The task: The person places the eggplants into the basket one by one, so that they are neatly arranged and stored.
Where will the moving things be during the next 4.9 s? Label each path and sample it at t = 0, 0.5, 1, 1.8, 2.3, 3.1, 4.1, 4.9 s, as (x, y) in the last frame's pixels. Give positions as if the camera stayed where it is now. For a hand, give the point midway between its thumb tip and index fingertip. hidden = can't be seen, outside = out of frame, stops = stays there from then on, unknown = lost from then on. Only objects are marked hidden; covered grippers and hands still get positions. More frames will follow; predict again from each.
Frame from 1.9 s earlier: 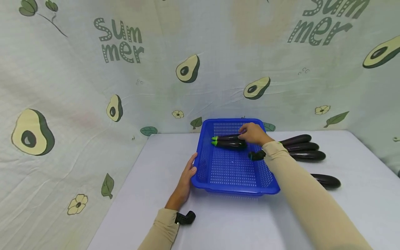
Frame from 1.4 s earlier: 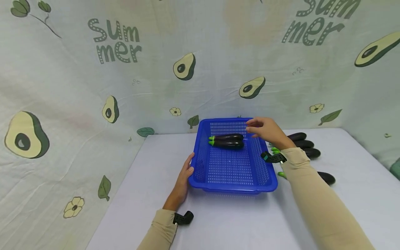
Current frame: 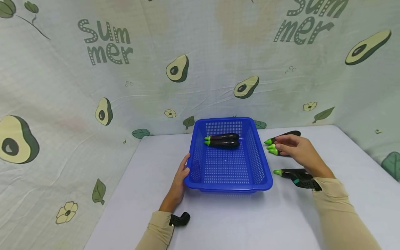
dark purple eggplant with green stem: (300, 173) (300, 173) (300, 173) (300, 173) (302, 178) (301, 171) (298, 158) (293, 153)
right hand: (280, 143) (296, 150) (312, 157) (318, 167) (318, 171) (318, 169) (318, 162) (310, 156)

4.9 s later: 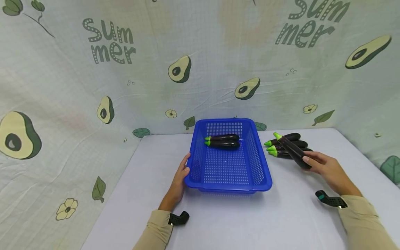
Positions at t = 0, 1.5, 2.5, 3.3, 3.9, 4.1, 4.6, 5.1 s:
dark purple eggplant with green stem: (293, 151) (280, 142) (271, 139) (263, 131) (245, 129) (240, 129) (231, 131) (228, 131)
right hand: (309, 158) (292, 149) (282, 145) (276, 136) (257, 131) (252, 131) (243, 132) (239, 134)

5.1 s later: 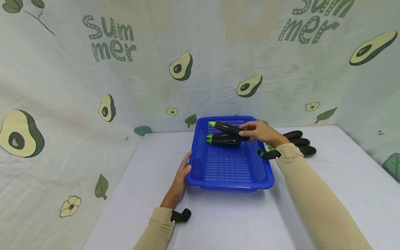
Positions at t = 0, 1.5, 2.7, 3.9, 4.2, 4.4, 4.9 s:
dark purple eggplant with green stem: (229, 129) (225, 138) (224, 147) stops
right hand: (241, 132) (236, 137) (235, 144) (236, 147) stops

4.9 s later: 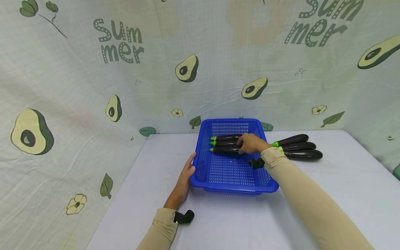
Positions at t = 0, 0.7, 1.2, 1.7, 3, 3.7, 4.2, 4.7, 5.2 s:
right hand: (240, 150) (240, 145) (254, 128) (277, 138) (324, 146) (326, 152) (322, 152) (317, 153) (314, 154)

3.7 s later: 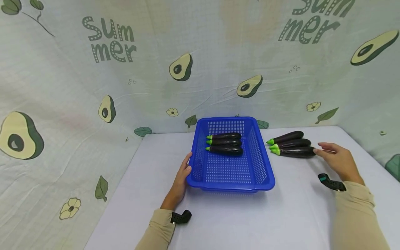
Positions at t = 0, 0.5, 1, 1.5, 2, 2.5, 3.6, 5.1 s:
dark purple eggplant with green stem: (295, 152) (295, 152) (294, 153) (294, 155) (295, 155) (295, 153) (298, 151) (300, 138)
right hand: (321, 148) (317, 148) (313, 149) (309, 150) (310, 151) (312, 152) (314, 151) (313, 145)

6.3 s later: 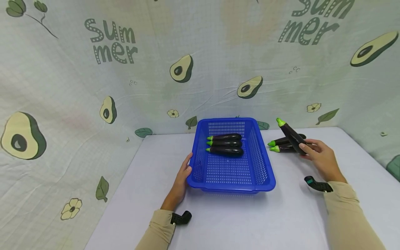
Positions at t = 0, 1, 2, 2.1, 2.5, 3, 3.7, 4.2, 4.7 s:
dark purple eggplant with green stem: (292, 136) (278, 134) (261, 129) (257, 128) (244, 129) (235, 132) (229, 135) (226, 137) (225, 140)
right hand: (307, 145) (292, 141) (275, 133) (272, 131) (257, 131) (247, 134) (241, 136) (237, 139) (236, 142)

